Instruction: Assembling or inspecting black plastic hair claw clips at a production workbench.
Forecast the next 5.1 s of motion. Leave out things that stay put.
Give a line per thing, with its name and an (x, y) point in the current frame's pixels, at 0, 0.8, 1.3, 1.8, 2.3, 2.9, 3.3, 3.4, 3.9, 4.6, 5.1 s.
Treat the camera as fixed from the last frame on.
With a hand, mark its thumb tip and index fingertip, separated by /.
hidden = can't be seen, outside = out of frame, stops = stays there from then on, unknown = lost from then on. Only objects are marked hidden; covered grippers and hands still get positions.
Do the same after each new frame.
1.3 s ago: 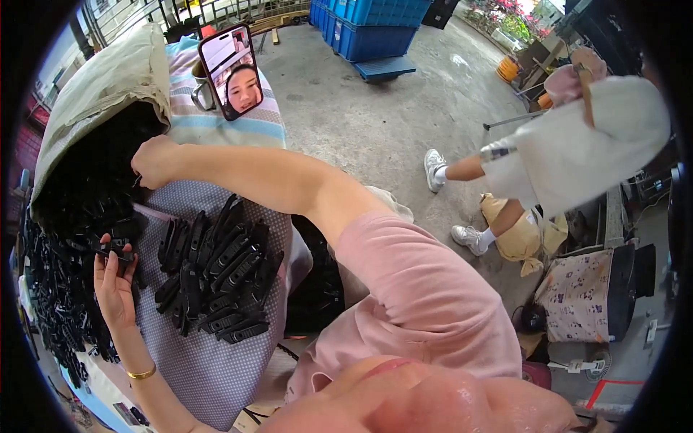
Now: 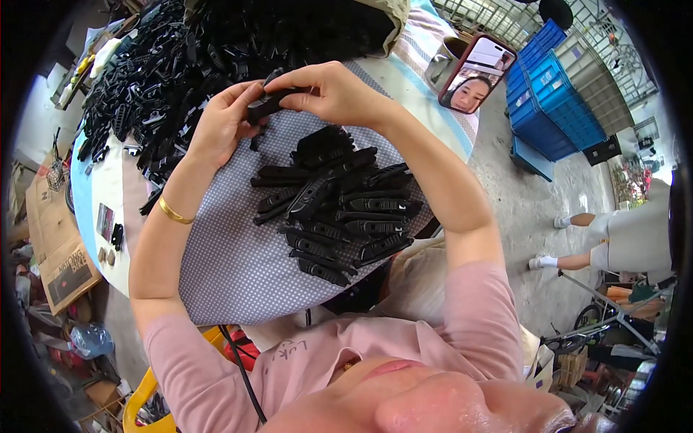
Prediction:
black plastic clip body: (265, 107) (282, 95) (279, 94) (290, 94) (352, 159) stops
black plastic clip body: hidden hidden hidden hidden (274, 94) (272, 111) (270, 105) (269, 105) (238, 110) (253, 109) (263, 97)
left hand: (251, 83)/(264, 85) (267, 109)/(269, 84) (265, 110)/(271, 81) (281, 118)/(282, 90) (276, 118)/(264, 103) (276, 114)/(277, 98) (255, 86)/(274, 88) (255, 85)/(279, 90) (222, 95)/(236, 95) (246, 99)/(255, 96) (254, 101)/(258, 85)
right hand: (283, 103)/(267, 90) (289, 102)/(281, 63) (287, 110)/(283, 83) (314, 50)/(302, 49) (312, 80)/(314, 60) (313, 99)/(307, 73) (310, 68)/(308, 55) (308, 61)/(304, 46) (264, 107)/(257, 90) (267, 114)/(240, 87) (270, 120)/(268, 88)

